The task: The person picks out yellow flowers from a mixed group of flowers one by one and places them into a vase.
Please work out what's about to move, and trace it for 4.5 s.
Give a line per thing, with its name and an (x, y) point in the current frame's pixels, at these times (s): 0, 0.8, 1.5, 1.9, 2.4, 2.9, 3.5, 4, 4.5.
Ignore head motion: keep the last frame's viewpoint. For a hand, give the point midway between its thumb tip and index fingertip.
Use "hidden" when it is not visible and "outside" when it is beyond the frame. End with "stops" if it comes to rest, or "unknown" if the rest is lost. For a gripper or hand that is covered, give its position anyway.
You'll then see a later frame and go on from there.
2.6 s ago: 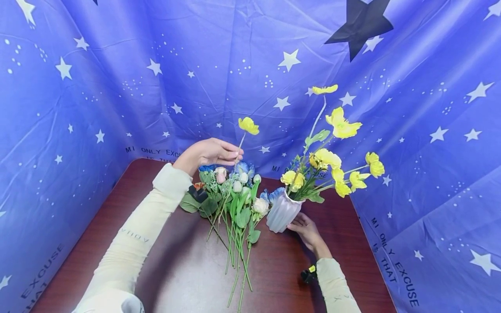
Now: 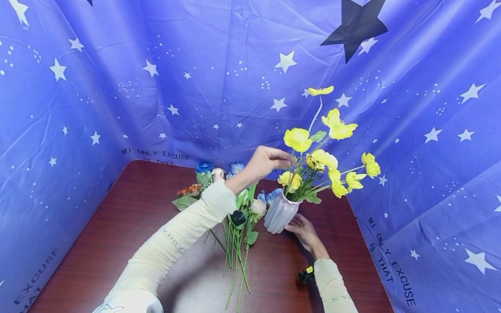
yellow poppy flower with thin stem: (297, 140) (308, 160) (309, 170) (306, 172) (305, 175) (302, 179) (301, 186) (301, 187) hidden
left hand: (300, 162) (305, 178) (305, 187) (304, 190) (302, 192) stops

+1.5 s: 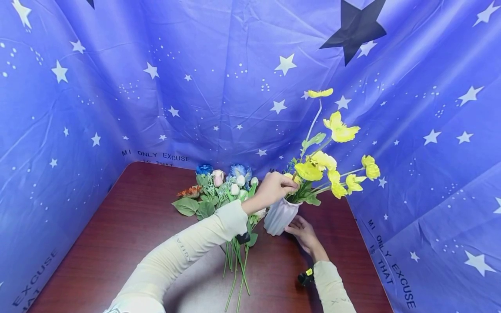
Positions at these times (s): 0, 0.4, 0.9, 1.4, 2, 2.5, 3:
yellow poppy flower with thin stem: (308, 171) (306, 174) (304, 177) (302, 181) (301, 188) (301, 189) hidden

